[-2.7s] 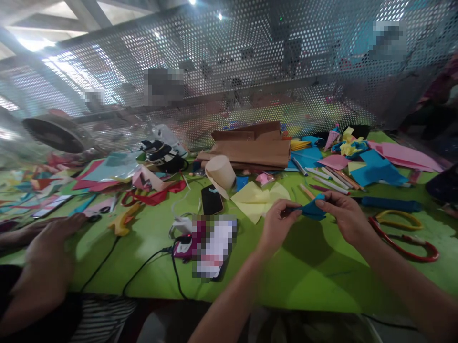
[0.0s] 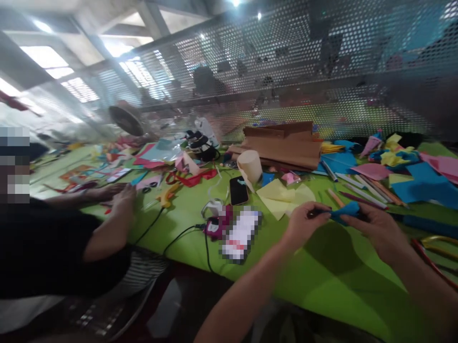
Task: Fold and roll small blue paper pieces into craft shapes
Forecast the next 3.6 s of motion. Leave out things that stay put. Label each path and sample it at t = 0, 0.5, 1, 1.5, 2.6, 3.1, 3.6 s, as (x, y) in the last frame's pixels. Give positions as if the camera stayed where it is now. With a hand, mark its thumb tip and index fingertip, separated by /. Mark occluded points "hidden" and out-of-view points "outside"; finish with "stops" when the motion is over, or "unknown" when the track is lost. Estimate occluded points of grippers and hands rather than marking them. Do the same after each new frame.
small folded blue paper: (346, 212) (358, 200) (371, 199) (380, 199) (336, 217) (339, 220) (339, 220)
pale yellow paper piece: (298, 198) (298, 198) (304, 205) (303, 205) (306, 200) (311, 201) (309, 209)
left hand: (332, 216)/(330, 211) (289, 181)/(287, 179) (296, 193)/(298, 190) (297, 211)/(297, 198) (304, 195)/(303, 188) (309, 208)/(306, 195) (315, 211)/(312, 200)
right hand: (339, 215)/(339, 211) (359, 203)/(362, 198) (374, 204)/(380, 196) (385, 202)/(392, 195) (336, 220)/(337, 214) (333, 208)/(330, 199) (262, 182)/(255, 174)

